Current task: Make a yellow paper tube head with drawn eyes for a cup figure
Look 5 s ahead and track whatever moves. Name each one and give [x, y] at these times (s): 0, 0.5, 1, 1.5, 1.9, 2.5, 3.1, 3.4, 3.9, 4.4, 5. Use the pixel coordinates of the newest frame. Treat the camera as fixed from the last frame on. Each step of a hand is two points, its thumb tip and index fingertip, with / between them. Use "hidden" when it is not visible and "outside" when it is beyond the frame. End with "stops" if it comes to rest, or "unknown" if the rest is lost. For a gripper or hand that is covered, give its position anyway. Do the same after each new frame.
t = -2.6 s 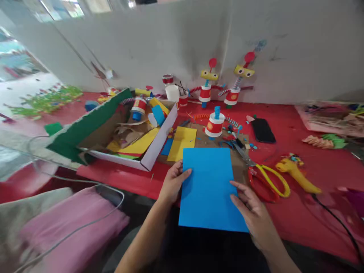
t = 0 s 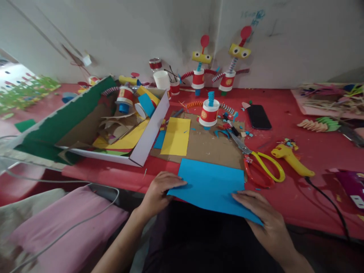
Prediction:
large blue paper sheet: [212, 187] [213, 173] [212, 172] [210, 170] [231, 168] [204, 183] [207, 175] [208, 171] stops
left hand: [181, 190]/[188, 182] [188, 170]/[176, 151] [188, 172]/[170, 149] [229, 177]/[236, 163] [199, 191]/[211, 187] [181, 210]/[188, 198] [184, 175]/[186, 170] [192, 157]/[187, 147] [192, 153]/[194, 149] stops
right hand: [242, 210]/[233, 196] [238, 179]/[248, 162] [238, 180]/[245, 163] [239, 183]/[245, 164] [256, 200]/[239, 189] [236, 221]/[221, 195] [226, 191]/[228, 172] [225, 178]/[224, 169] [226, 171]/[225, 162] stops

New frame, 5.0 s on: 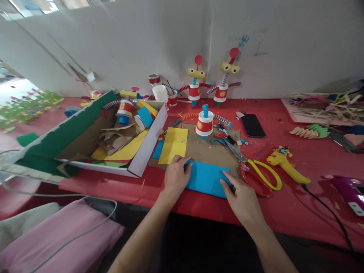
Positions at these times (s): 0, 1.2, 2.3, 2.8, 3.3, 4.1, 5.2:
large blue paper sheet: [207, 180] [207, 179] [209, 180] [113, 140] [112, 148] [131, 153] [209, 158]
small blue paper piece: [158, 149] [158, 149] [158, 149] [158, 149] [158, 149] [156, 162] [194, 184]
yellow paper rectangle: [174, 145] [174, 145] [174, 145] [171, 147] [161, 128] [165, 154] [165, 154]
left hand: [190, 163]/[192, 158] [191, 163]/[192, 163] [186, 171]/[186, 171] [86, 155]/[81, 158] [81, 169]/[76, 170] [100, 171]/[96, 170] [179, 170]/[179, 168]
right hand: [223, 179]/[222, 170] [224, 182]/[223, 172] [228, 177]/[230, 165] [179, 165]/[177, 159] [174, 139]/[173, 134] [164, 173]/[168, 168] [211, 181]/[213, 180]

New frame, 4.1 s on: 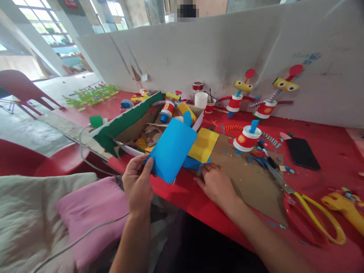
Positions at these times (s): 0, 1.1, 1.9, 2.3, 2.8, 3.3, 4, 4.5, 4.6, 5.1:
large blue paper sheet: [172, 149] [247, 174] [243, 181] [242, 179] [239, 177] [226, 173] [162, 136] stops
small blue paper piece: [193, 163] [247, 201] [242, 202] [243, 199] [245, 196] [253, 198] [259, 172] [254, 157] [259, 155] [259, 168]
yellow paper rectangle: [204, 145] [204, 145] [204, 145] [204, 145] [204, 145] [204, 145] [204, 145] [204, 145] [204, 145] [213, 154]
left hand: [153, 159]/[149, 157] [221, 179]/[219, 176] [231, 191]/[228, 183] [229, 192]/[227, 181] [227, 189]/[227, 180] [216, 186]/[214, 176] [230, 158]/[225, 152] [238, 148]/[234, 146] [239, 147]/[237, 146] [216, 145]/[216, 146]
right hand: [197, 176]/[200, 172] [258, 202]/[257, 200] [251, 196]/[251, 197] [252, 193]/[251, 192] [252, 190]/[254, 188] [263, 196]/[261, 189] [275, 188]/[269, 177] [257, 175]/[253, 173] [259, 173]/[256, 174] [266, 172]/[261, 177]

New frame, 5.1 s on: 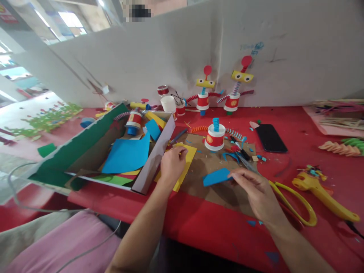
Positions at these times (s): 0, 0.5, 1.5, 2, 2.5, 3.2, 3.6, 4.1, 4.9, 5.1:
small blue paper piece: [217, 177] [225, 183] [214, 183] [190, 162] [207, 179] [209, 177] stops
yellow paper rectangle: [183, 164] [199, 172] [197, 162] [214, 185] [217, 192] [219, 194] stops
yellow hot glue gun: [322, 193] [322, 193] [322, 193] [322, 193] [322, 193] [325, 186] [293, 224] [284, 227] [267, 199] [259, 191]
left hand: [186, 152]/[188, 153] [185, 186]/[192, 175] [212, 182]/[207, 160] [187, 155]/[184, 156] [210, 173]/[207, 170] [207, 170]/[212, 156] [209, 173]/[214, 164] [210, 173]/[215, 167] [209, 172]/[215, 167] [208, 172]/[215, 167]
right hand: [234, 174]/[231, 179] [243, 171]/[239, 178] [232, 189]/[223, 173] [220, 217]/[215, 197] [219, 233]/[221, 205] [323, 195]/[328, 184] [282, 236]/[291, 252] [279, 241]/[296, 270] [262, 208]/[273, 224] [255, 199]/[267, 215]

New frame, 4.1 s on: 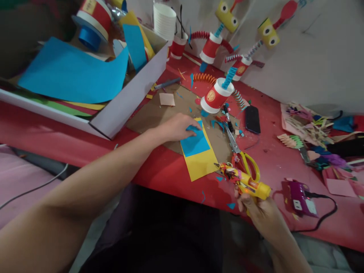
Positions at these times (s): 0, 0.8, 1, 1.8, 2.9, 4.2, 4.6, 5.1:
small blue paper piece: [195, 140] [194, 140] [193, 139] [192, 138] [192, 139] [204, 157] stops
yellow hot glue gun: [247, 183] [242, 163] [239, 156] [240, 160] [274, 179] [268, 169] stops
left hand: [195, 135]/[201, 130] [194, 133]/[200, 130] [193, 133]/[200, 130] [192, 132]/[199, 130] [193, 131]/[199, 130] [204, 150]/[205, 149] stops
right hand: [242, 191]/[241, 207] [236, 169]/[235, 181] [235, 161]/[234, 175] [235, 165]/[241, 183] [265, 186]/[267, 200] [213, 177]/[210, 166] [212, 176]/[209, 167] [213, 174]/[210, 167]

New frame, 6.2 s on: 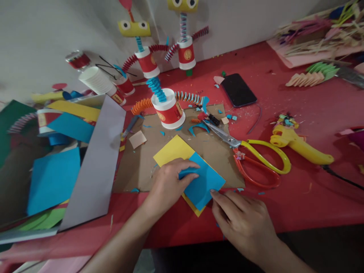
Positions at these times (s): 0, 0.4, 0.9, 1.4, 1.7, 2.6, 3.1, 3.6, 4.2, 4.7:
small blue paper piece: [200, 181] [201, 181] [201, 182] [199, 183] [202, 181] [203, 195] [217, 246] [208, 240] [154, 223] [159, 220]
yellow paper rectangle: [184, 157] [184, 157] [184, 157] [184, 157] [184, 157] [185, 195] [208, 258] [219, 247] [184, 204] [184, 196]
scissors with yellow and red handles: [243, 147] [243, 147] [243, 147] [243, 147] [243, 147] [243, 147] [243, 147] [243, 147] [244, 151] [254, 187]
left hand: [196, 173]/[199, 168] [196, 173]/[200, 167] [195, 173]/[198, 162] [192, 173]/[199, 166] [193, 171]/[195, 161] [197, 183]/[188, 177] [203, 248]/[200, 236] [194, 238]/[192, 230] [152, 230]/[154, 218] [160, 231]/[159, 218]
right hand: [217, 199]/[211, 194] [218, 198]/[211, 194] [219, 203]/[211, 195] [206, 203]/[205, 187] [232, 214]/[222, 202] [252, 227]/[249, 197] [233, 221]/[222, 197] [223, 221]/[215, 209] [254, 172]/[247, 157] [278, 219]/[264, 189]

